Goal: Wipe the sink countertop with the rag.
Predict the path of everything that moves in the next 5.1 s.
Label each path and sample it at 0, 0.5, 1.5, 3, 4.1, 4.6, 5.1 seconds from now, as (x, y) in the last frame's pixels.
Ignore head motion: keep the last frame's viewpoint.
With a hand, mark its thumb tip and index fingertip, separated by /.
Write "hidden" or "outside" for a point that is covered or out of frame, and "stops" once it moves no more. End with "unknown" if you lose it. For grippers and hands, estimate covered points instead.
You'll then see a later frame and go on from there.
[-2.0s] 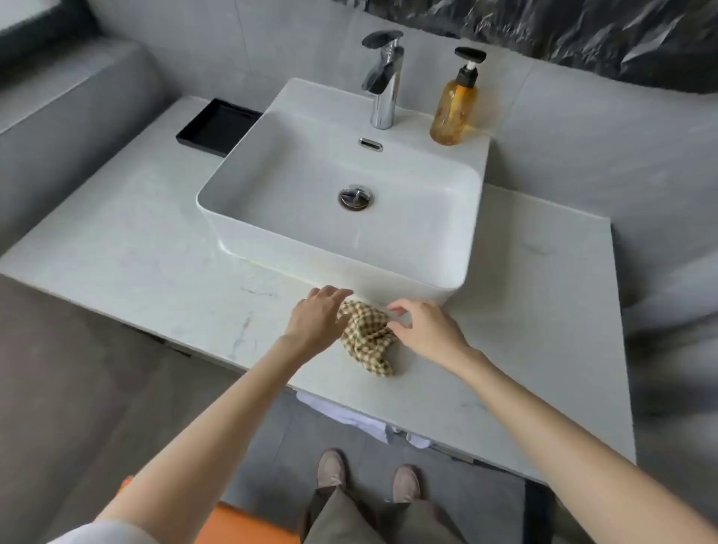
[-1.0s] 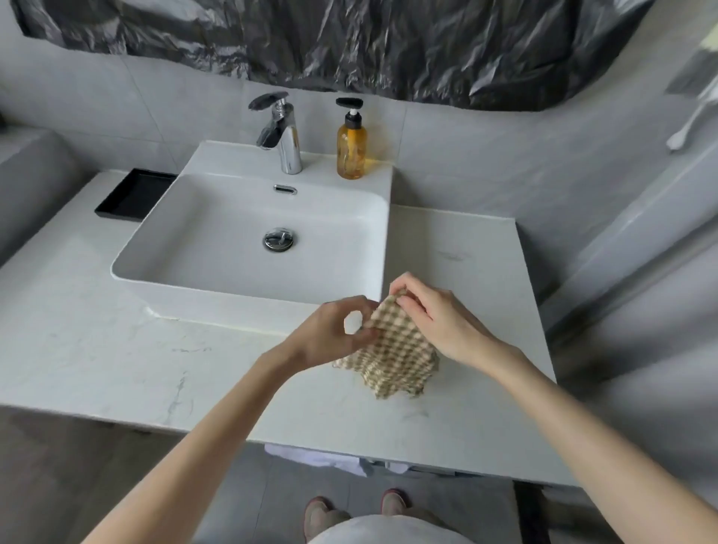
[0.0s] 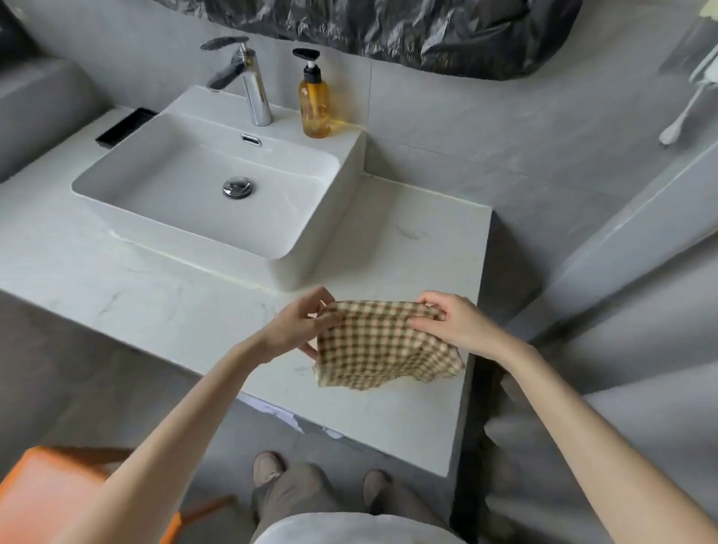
brown checkered rag: (384, 342) (389, 353) (346, 317) (373, 230) (448, 238) (450, 222) (442, 251)
left hand: (340, 313)/(335, 314) (273, 364)/(257, 332) (273, 361)/(221, 338) (330, 306)/(301, 291) (377, 295)/(352, 277) (377, 298)/(356, 282) (369, 311)/(349, 295)
right hand: (405, 320)/(410, 320) (362, 391)/(358, 345) (326, 355)/(314, 322) (355, 253)/(349, 230) (427, 254)/(421, 234) (432, 239)/(424, 219) (424, 280)/(415, 254)

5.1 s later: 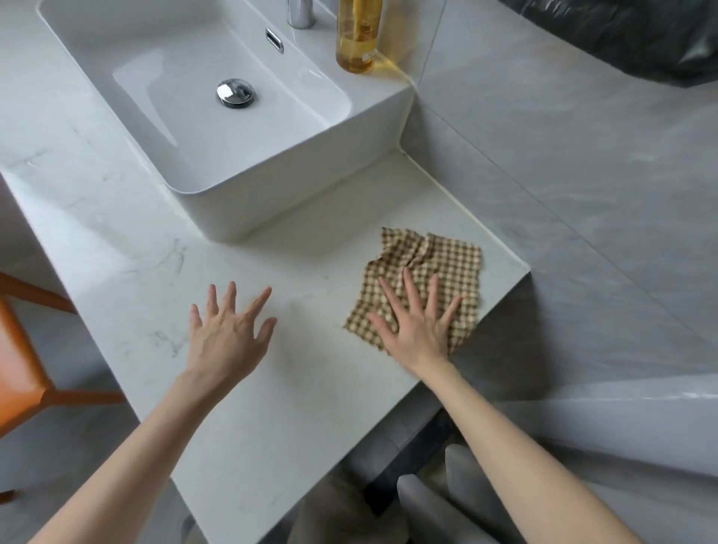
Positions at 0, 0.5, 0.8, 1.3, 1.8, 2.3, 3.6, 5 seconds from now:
brown checkered rag: (417, 289) (360, 284) (336, 234) (249, 337) (208, 321) (246, 443) (192, 341) (78, 120)
left hand: (273, 315)/(268, 281) (201, 340)/(191, 305) (170, 352)/(153, 318) (135, 383)/(120, 341) (119, 441)/(112, 366) (148, 460)/(135, 395) (41, 354)/(42, 322) outside
right hand: (374, 312)/(385, 275) (326, 300)/(324, 267) (290, 241)/(303, 214) (226, 384)/(211, 345) (160, 366)/(158, 323) (213, 518)/(206, 459) (132, 368)/(146, 322) (41, 125)/(57, 95)

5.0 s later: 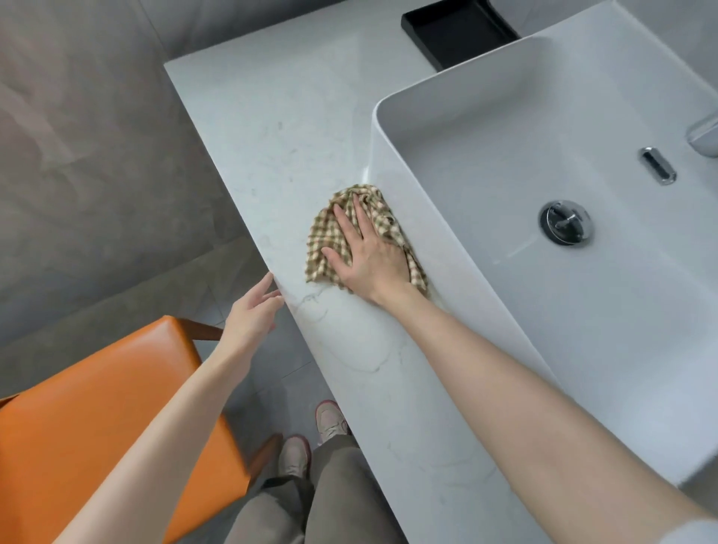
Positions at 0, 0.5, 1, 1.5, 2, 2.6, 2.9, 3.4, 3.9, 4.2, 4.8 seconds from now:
brown checkered rag: (361, 240) (410, 318) (465, 457) (378, 337) (467, 451) (360, 287) (302, 200) (256, 93) (277, 163) (306, 216) (342, 242)
left hand: (281, 295)/(275, 263) (299, 319)/(306, 280) (288, 311)/(293, 283) (274, 291)/(281, 283) (271, 295)/(280, 288) (217, 211)/(216, 209) (198, 153)/(200, 153) (167, 90)/(181, 105) (179, 112)/(197, 127) (201, 140)/(211, 151) (190, 134)/(209, 150)
right hand: (326, 248)/(338, 203) (386, 349)/(384, 305) (398, 477)/(419, 418) (321, 357)/(339, 303) (408, 474)/(435, 415) (296, 309)/(316, 254) (241, 210)/(263, 167) (205, 89)/(232, 62) (235, 205)/(260, 153) (258, 251)/(285, 199) (302, 282)/(329, 224)

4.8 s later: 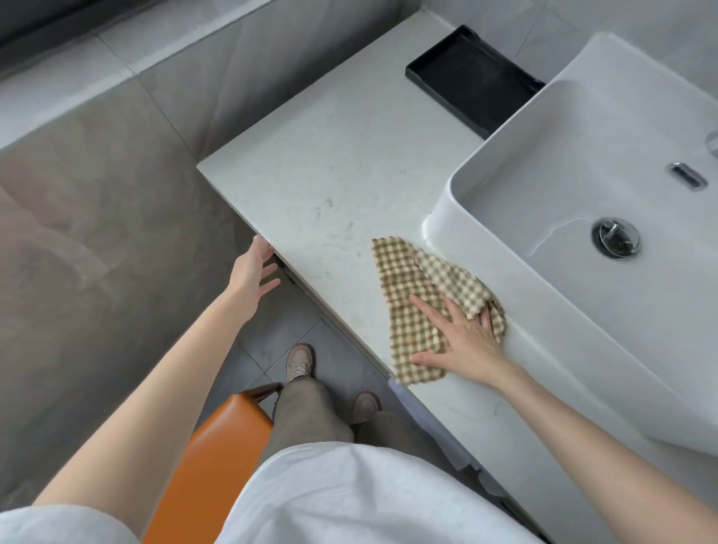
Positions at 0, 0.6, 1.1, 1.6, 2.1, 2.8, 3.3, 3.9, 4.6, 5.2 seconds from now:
brown checkered rag: (435, 308) (298, 194) (268, 150) (346, 185) (355, 194) (432, 145) (386, 204) (411, 135) (442, 146) (374, 82)
left hand: (261, 238)/(272, 243) (192, 178)/(204, 185) (184, 145)/(187, 152) (248, 151)/(254, 130) (270, 151)/(279, 144) (269, 141)/(274, 140) (273, 128)/(273, 128) (295, 104)/(308, 88) (296, 110)/(309, 91) (290, 103)/(302, 85)
right hand: (409, 355)/(415, 293) (252, 223)/(258, 177) (217, 150)/(236, 124) (311, 207)/(341, 175) (312, 207)/(344, 177) (400, 132)/(436, 128) (354, 202)/(393, 190) (385, 121)/(414, 106) (422, 144)/(439, 122) (353, 84)/(363, 61)

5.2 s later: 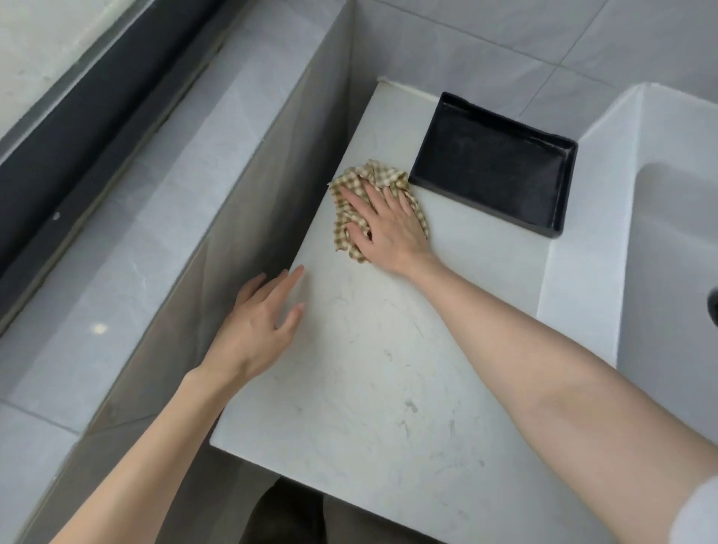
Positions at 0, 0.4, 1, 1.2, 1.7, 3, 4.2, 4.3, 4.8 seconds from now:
brown checkered rag: (376, 210) (347, 238) (395, 400) (464, 385) (369, 274) (352, 213) (607, 392) (614, 399) outside
left hand: (300, 301)/(299, 262) (279, 334)/(270, 285) (264, 387)/(273, 337) (293, 374)/(301, 328) (279, 298)/(289, 263) (286, 286)/(298, 251) (577, 432)/(614, 371) (601, 426)/(636, 366) outside
right hand: (352, 222)/(348, 186) (322, 256)/(307, 223) (365, 414)/(361, 371) (429, 389)/(439, 348) (338, 289)/(338, 248) (329, 224)/(337, 189) (588, 411)/(627, 373) (608, 418)/(635, 387) outside

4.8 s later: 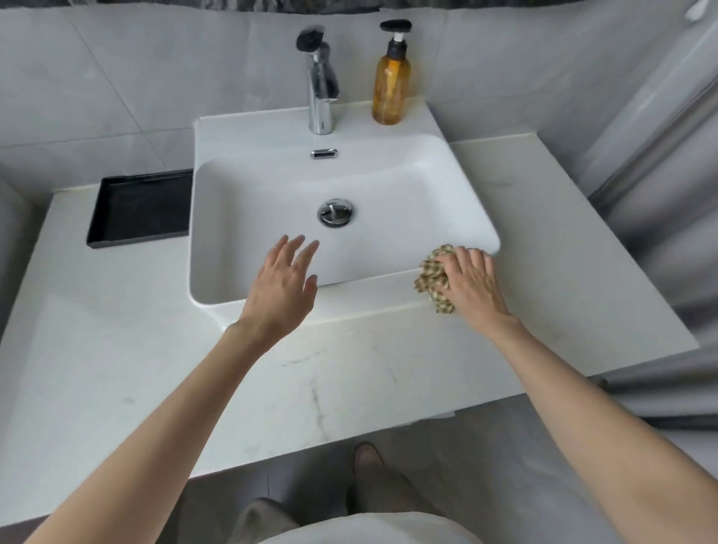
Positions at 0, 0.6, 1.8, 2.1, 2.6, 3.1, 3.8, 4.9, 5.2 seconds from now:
brown checkered rag: (441, 278) (473, 233) (289, 140) (262, 137) (202, 164) (192, 276) (369, 285) (433, 294) (421, 297)
left hand: (311, 274)/(312, 239) (349, 233)/(348, 198) (209, 191)/(205, 165) (179, 203)/(173, 183) (172, 238)/(186, 219) (127, 277)/(140, 258) (238, 302)/(245, 270) (233, 300)/(256, 292) (230, 302)/(255, 291)
right hand: (440, 293)/(443, 264) (465, 215)/(479, 187) (271, 139)/(271, 119) (236, 137)/(236, 114) (182, 175)/(171, 161) (177, 297)/(181, 308) (365, 294)/(366, 292) (444, 256)/(484, 257) (434, 263)/(463, 268)

